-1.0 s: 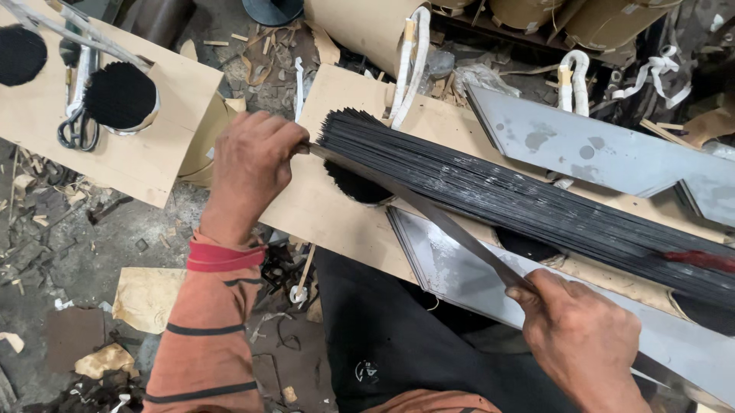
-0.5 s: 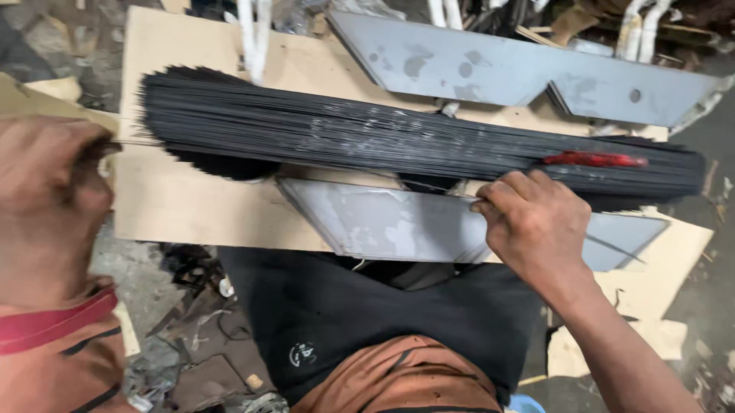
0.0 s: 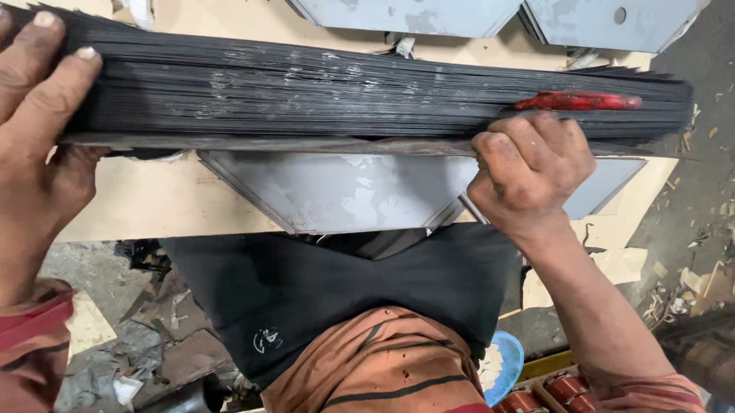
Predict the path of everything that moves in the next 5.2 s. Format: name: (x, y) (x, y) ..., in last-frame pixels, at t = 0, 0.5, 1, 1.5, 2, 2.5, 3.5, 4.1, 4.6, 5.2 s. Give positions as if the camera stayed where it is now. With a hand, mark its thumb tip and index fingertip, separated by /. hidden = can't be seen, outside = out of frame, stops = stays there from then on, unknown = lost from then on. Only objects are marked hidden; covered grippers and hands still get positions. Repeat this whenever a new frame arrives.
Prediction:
long thin steel lamination strip: (345, 145) (367, 150) (366, 167) (374, 147) hidden hidden hidden hidden hidden hidden
red-handled knife: (563, 102) (563, 102) (563, 102) (563, 102) (560, 98) (607, 269) (504, 175) (472, 215) (484, 206) (654, 215)
left hand: (102, 121)/(87, 60) (108, 121)/(111, 74) (89, 168)/(100, 95) (124, 136)/(119, 68) (395, 135)/(394, 133) (380, 129)/(385, 139) (392, 126)/(389, 134) (404, 135)/(400, 138) (398, 147)/(401, 141) (381, 135)/(422, 105)
right hand: (489, 143)/(480, 147) (471, 154)/(466, 147) (464, 164)/(466, 158) (479, 152)/(482, 156) (512, 105)/(556, 93) (634, 285)/(669, 279) (503, 182)/(537, 178) (474, 232)/(510, 243) (480, 217)/(524, 230) (582, 223)/(631, 222)

